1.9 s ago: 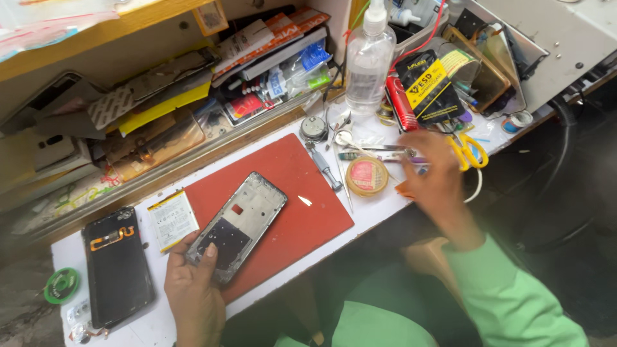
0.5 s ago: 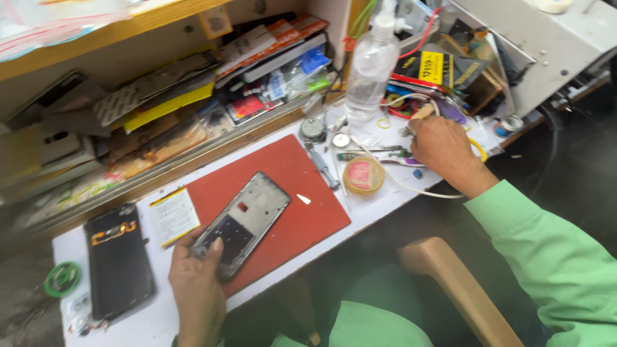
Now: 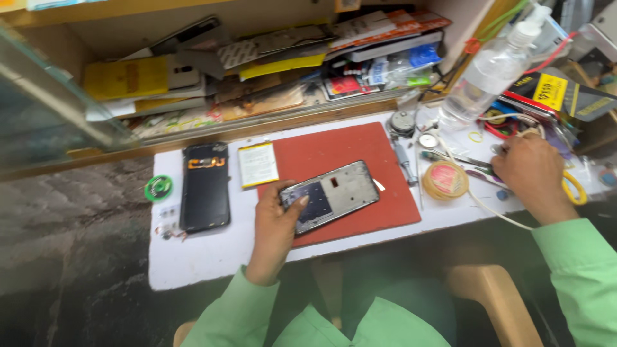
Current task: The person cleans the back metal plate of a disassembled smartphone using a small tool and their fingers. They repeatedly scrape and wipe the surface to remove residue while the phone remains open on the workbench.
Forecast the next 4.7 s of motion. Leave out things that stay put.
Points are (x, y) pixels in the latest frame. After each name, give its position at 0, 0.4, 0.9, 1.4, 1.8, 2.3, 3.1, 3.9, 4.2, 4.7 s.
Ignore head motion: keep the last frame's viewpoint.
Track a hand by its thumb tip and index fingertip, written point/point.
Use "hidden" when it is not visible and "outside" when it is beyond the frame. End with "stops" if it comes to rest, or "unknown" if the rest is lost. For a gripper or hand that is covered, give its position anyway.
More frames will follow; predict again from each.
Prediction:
smartphone frame with metal plate: (330, 197) (333, 198) (319, 206) (315, 207) (314, 204) (321, 203) (326, 199) stops
small pointed scraper blade: (379, 184) (379, 184) (379, 184) (379, 184) (376, 183) (387, 178) (364, 168) stops
flat silver metal strip: hidden hidden (446, 170) (381, 159) (382, 168) stops
white cable: (496, 214) (507, 224) stops
left hand: (305, 198)/(297, 182) (315, 206)/(293, 183) (311, 239)/(275, 203) (308, 238)/(273, 205) (307, 236)/(272, 202) (309, 235)/(279, 194) (310, 232)/(280, 193) stops
right hand: (503, 158)/(507, 148) (505, 157)/(506, 141) (457, 178)/(455, 163) (386, 163)/(384, 155) (375, 190)/(376, 183) (386, 180)/(382, 176) (361, 167)/(358, 160) stops

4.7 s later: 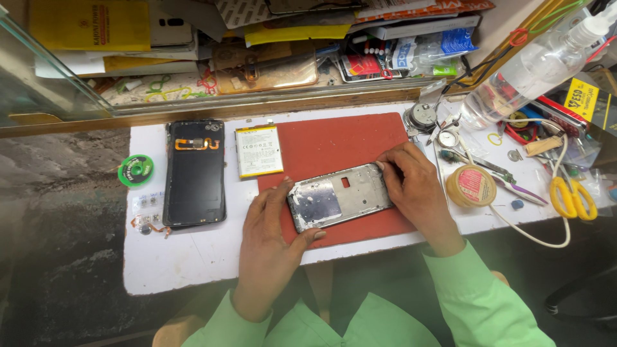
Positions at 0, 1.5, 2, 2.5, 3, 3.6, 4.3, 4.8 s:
left hand: (322, 233)/(286, 183) (319, 237)/(281, 185) (319, 236)/(280, 186) (321, 239)/(280, 187) (321, 239)/(281, 188) (318, 237)/(281, 188) (313, 239)/(280, 188) (314, 239)/(277, 190)
right hand: (383, 163)/(382, 159) (329, 186)/(329, 179) (324, 183)/(327, 178) (334, 179)/(337, 177) (333, 180)/(335, 177) (328, 183)/(330, 180) (371, 169)/(373, 168) (343, 174)/(345, 172)

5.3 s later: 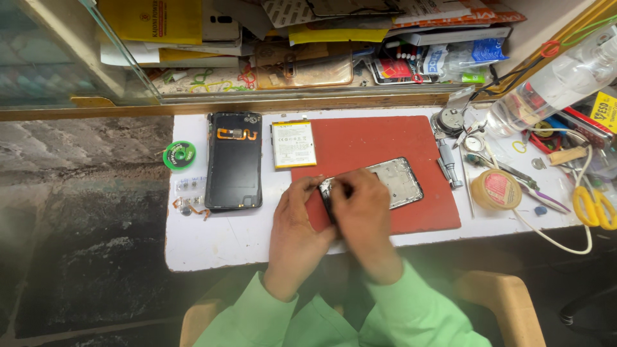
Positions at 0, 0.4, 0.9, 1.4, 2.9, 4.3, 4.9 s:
smartphone frame with metal plate: (370, 189) (370, 190) (369, 193) (370, 193) (377, 192) (382, 193) (383, 193)
left hand: (341, 223)/(316, 178) (343, 226)/(315, 182) (349, 230)/(316, 182) (346, 229)/(316, 181) (371, 169)/(365, 171) (371, 171)/(370, 166) (365, 169)/(364, 165)
right hand: (339, 185)/(340, 184) (355, 179)/(358, 179) (404, 164)/(408, 164) (358, 181)/(357, 177) (429, 179)/(429, 176) (424, 189)/(426, 183) (404, 202)/(405, 199)

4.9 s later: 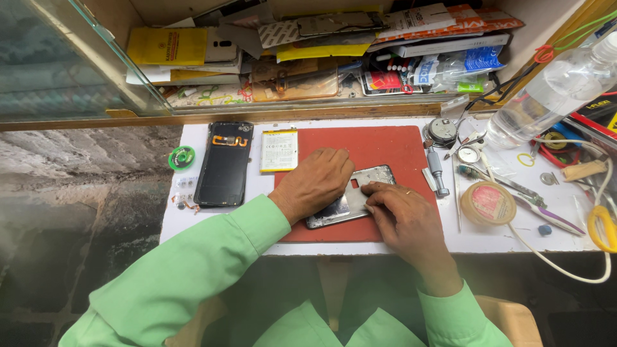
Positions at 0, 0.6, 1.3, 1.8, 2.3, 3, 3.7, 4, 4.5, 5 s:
left hand: (340, 175)/(339, 171) (339, 176)/(339, 167) (341, 165)/(335, 163) (340, 160)/(332, 158) (341, 156)/(333, 153) (338, 153)/(336, 152) (330, 176)/(327, 175) (334, 179)/(332, 176) (329, 181)/(329, 173) (317, 160)/(310, 156)

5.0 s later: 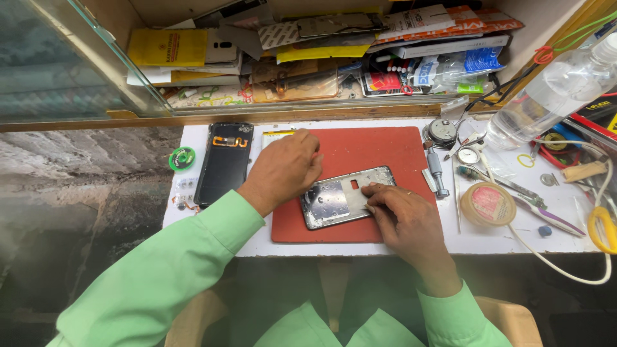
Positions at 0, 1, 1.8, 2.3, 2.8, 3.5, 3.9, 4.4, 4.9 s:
left hand: (318, 160)/(310, 156) (350, 176)/(350, 174) (351, 175)/(351, 173) (351, 182)/(351, 172) (346, 169)/(348, 163) (349, 158)/(349, 152) (346, 147)/(343, 143) (351, 174)/(347, 171) (350, 171)/(348, 166)

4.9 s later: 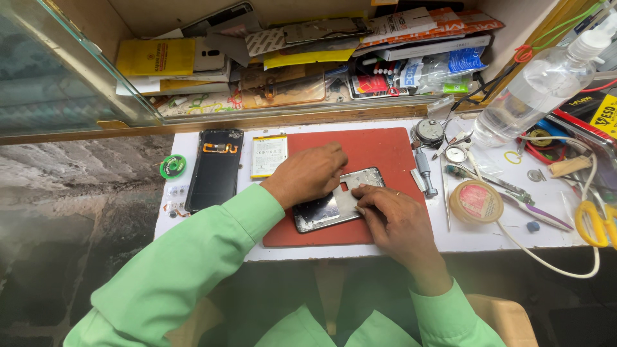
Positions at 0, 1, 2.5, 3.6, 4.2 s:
left hand: (338, 174)/(336, 169) (351, 179)/(346, 174) (340, 168)/(341, 163) (352, 159)/(346, 157) (344, 173)/(346, 169)

